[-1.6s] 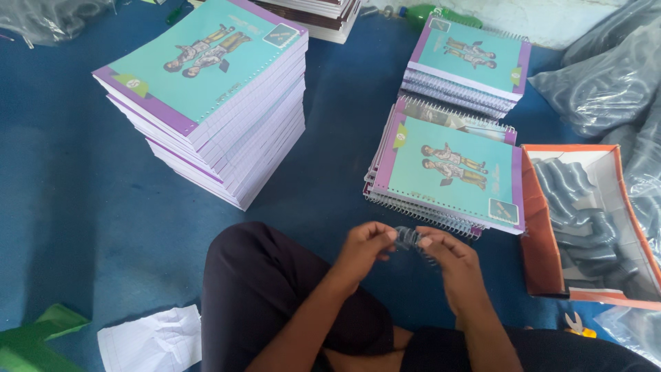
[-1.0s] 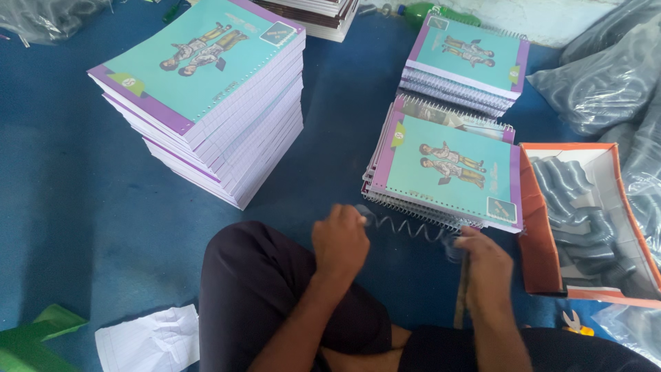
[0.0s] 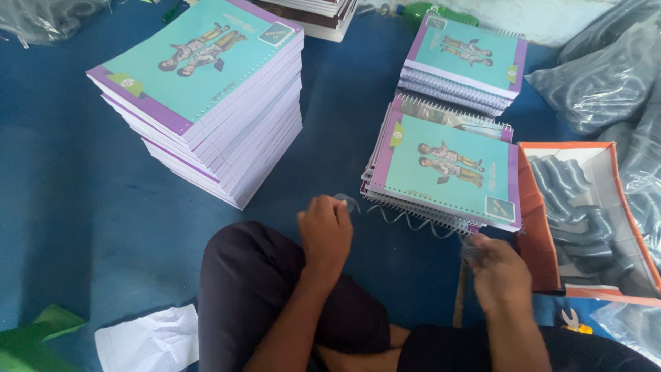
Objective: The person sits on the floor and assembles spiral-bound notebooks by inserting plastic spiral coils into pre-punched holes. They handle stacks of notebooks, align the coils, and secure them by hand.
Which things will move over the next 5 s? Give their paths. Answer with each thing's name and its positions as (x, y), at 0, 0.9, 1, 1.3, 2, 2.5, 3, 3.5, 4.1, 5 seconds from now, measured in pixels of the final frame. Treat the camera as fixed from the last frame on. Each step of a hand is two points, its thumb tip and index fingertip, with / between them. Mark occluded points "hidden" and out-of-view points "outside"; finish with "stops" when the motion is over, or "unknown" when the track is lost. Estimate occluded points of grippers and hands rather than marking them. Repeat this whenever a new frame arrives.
clear plastic spiral coil: (411, 220) (388, 228) (388, 226) (400, 229) (403, 229) (402, 231) (406, 236) (405, 239) (416, 224) (414, 240)
left hand: (343, 203)/(338, 208) (400, 240)/(391, 243) (403, 243)/(394, 248) (412, 251)/(407, 245) (389, 228)/(391, 217) (391, 229)/(389, 226) (396, 243)/(396, 235) (399, 245)/(390, 240) (353, 206)/(349, 213) (391, 234)/(383, 236)
right hand: (487, 241)/(477, 239) (407, 240)/(408, 235) (409, 240)/(409, 235) (418, 240)/(409, 240) (416, 246)/(410, 249) (415, 250)/(412, 254) (419, 248)/(415, 245) (420, 247)/(415, 249) (494, 246)/(488, 237) (440, 244)/(437, 240)

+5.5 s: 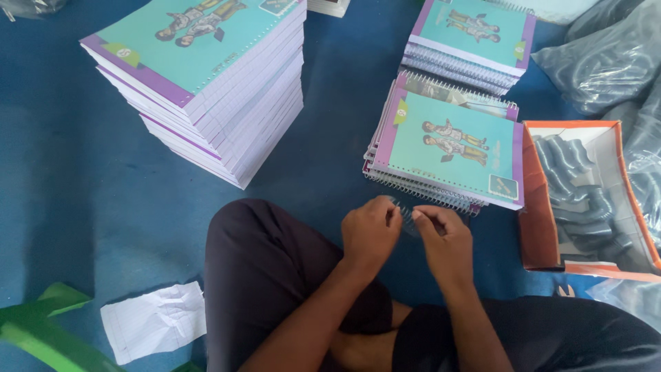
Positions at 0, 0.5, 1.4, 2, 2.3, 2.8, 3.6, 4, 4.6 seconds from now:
clear plastic spiral coil: (407, 216) (404, 206) (424, 213) (434, 209) (439, 203) (409, 193) (398, 189) (406, 195) (398, 198)
left hand: (399, 209)/(390, 210) (411, 219)/(404, 226) (408, 217)/(405, 200) (400, 208)/(402, 210) (362, 182)/(362, 186) (270, 163)/(273, 162) (246, 158)/(251, 155) (358, 175)/(355, 176) (389, 206)/(395, 187)
right hand: (418, 214)/(419, 209) (418, 213)/(414, 210) (438, 217)/(435, 220) (467, 216)/(462, 214) (526, 224)/(518, 218) (586, 244)/(568, 237) (584, 234)/(574, 229) (445, 205)/(441, 205) (399, 204)/(414, 200)

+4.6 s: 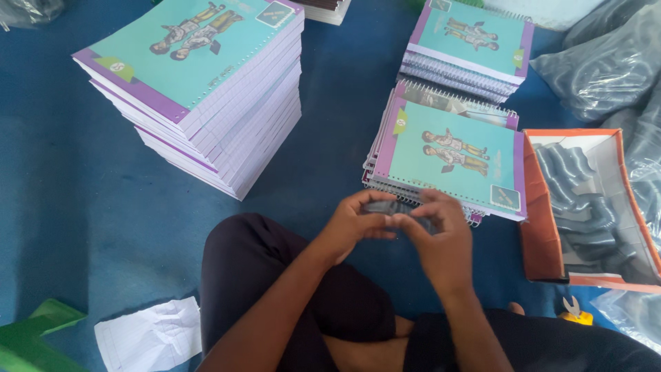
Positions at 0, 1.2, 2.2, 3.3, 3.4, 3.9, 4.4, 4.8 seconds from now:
clear plastic spiral coil: (398, 210) (366, 214) (361, 237) (374, 177) (374, 177) (372, 177) stops
left hand: (389, 218)/(395, 198) (371, 200)/(371, 187) (359, 225)/(369, 206) (358, 178)/(359, 163) (359, 176)/(363, 160) (360, 177)/(366, 166) (363, 176)/(365, 168) (363, 171)/(367, 171)
right hand: (399, 217)/(414, 212) (386, 198)/(384, 188) (372, 265)/(379, 250) (389, 196)/(397, 179) (389, 194)/(396, 177) (387, 194)/(395, 182) (396, 176)/(383, 188) (386, 172)/(383, 181)

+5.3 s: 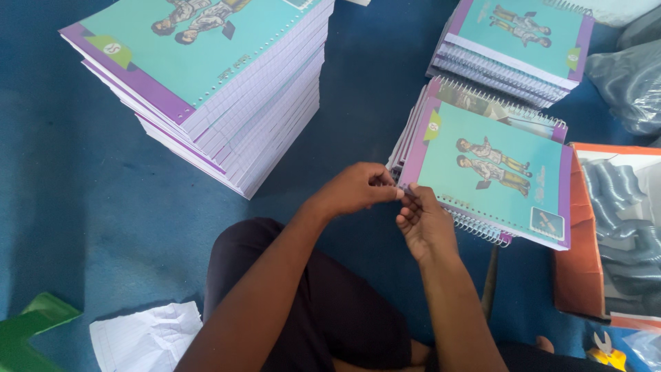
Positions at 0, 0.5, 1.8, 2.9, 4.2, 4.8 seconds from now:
clear plastic spiral coil: (390, 190) (392, 192) (377, 201) (378, 202) (368, 212) (365, 209)
left hand: (400, 193)/(391, 193) (397, 184)/(394, 182) (401, 177)/(402, 189) (398, 176)/(402, 186) (402, 192)/(399, 191) (399, 184)/(394, 195)
right hand: (414, 185)/(410, 192) (413, 185)/(409, 193) (407, 187)/(393, 199) (409, 187)/(392, 198) (411, 185)/(400, 201) (423, 199)/(440, 184)

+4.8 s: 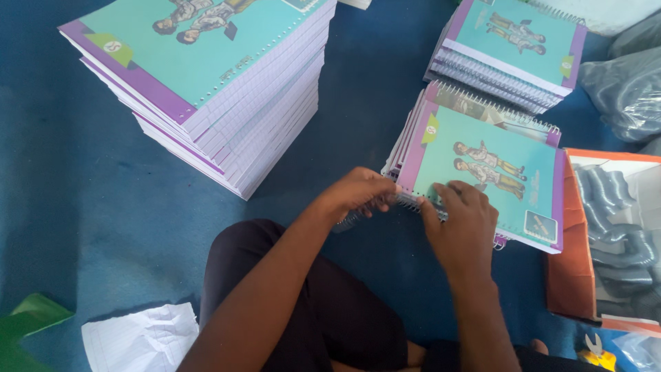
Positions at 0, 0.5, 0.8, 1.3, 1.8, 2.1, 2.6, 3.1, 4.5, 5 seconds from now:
left hand: (398, 187)/(393, 197) (398, 181)/(396, 196) (399, 178)/(396, 195) (396, 176)/(394, 192) (400, 176)/(396, 195) (398, 171)/(396, 190) (397, 175)/(397, 192) (400, 175)/(401, 194) (395, 172)/(398, 191) (393, 181)/(395, 192)
right hand: (422, 202)/(438, 186) (423, 200)/(429, 211) (401, 199)/(399, 198) (403, 196)/(399, 198) (402, 201)/(402, 201) (403, 200)/(404, 198) (406, 199)/(404, 202) (407, 195)/(402, 200) (411, 194)/(402, 205) (402, 196)/(402, 194)

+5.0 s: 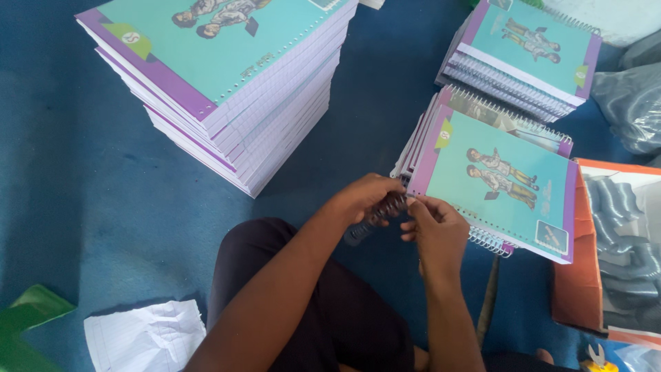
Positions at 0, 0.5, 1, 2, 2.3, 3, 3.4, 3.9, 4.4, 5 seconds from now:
left hand: (403, 186)/(404, 198) (403, 189)/(404, 197) (403, 184)/(406, 196) (413, 185)/(409, 197) (414, 184)/(410, 197) (413, 178)/(410, 197) (410, 181)/(409, 193) (412, 184)/(410, 193) (413, 185)/(408, 196) (413, 207)/(404, 205)
right hand: (413, 202)/(413, 201) (418, 206)/(415, 204) (417, 207)/(414, 207) (414, 202)/(406, 202) (417, 200)/(405, 203) (414, 199)/(403, 197) (418, 201)/(407, 206) (421, 204)/(408, 210) (416, 205)/(408, 207) (425, 208)/(418, 204)

